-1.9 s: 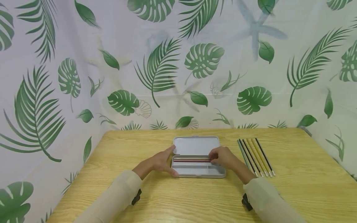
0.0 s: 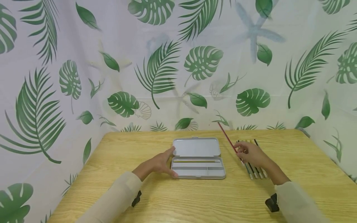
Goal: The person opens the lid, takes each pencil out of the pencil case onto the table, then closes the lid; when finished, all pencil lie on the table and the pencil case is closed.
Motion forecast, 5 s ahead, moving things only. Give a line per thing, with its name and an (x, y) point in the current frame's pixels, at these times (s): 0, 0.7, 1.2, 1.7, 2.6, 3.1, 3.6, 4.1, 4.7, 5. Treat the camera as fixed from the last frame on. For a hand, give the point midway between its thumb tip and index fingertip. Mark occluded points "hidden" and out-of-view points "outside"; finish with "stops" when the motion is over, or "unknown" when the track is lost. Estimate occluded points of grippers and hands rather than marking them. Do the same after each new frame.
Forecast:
red pencil: (230, 142) (266, 152) (267, 155) (269, 158) stops
yellow pencil: (195, 161) (195, 161) (195, 161) (195, 161) (195, 161) (195, 163) (195, 158) (208, 146) (249, 146) (268, 155)
right hand: (236, 147) (267, 154) unknown

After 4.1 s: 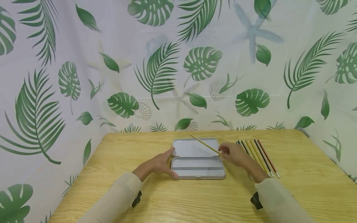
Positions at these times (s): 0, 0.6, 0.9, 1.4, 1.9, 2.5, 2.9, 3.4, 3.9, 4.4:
yellow pencil: (208, 146) (249, 146) (267, 156) (273, 159) stops
black pencil: hidden hidden hidden hidden hidden hidden hidden hidden (194, 165) (198, 153)
right hand: (222, 150) (250, 148) (265, 152) (276, 160) unknown

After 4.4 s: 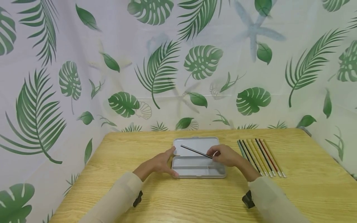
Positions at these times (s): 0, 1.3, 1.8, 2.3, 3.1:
black pencil: (199, 152) (275, 153) hidden hidden (279, 159)
right hand: (213, 154) (274, 152) unknown

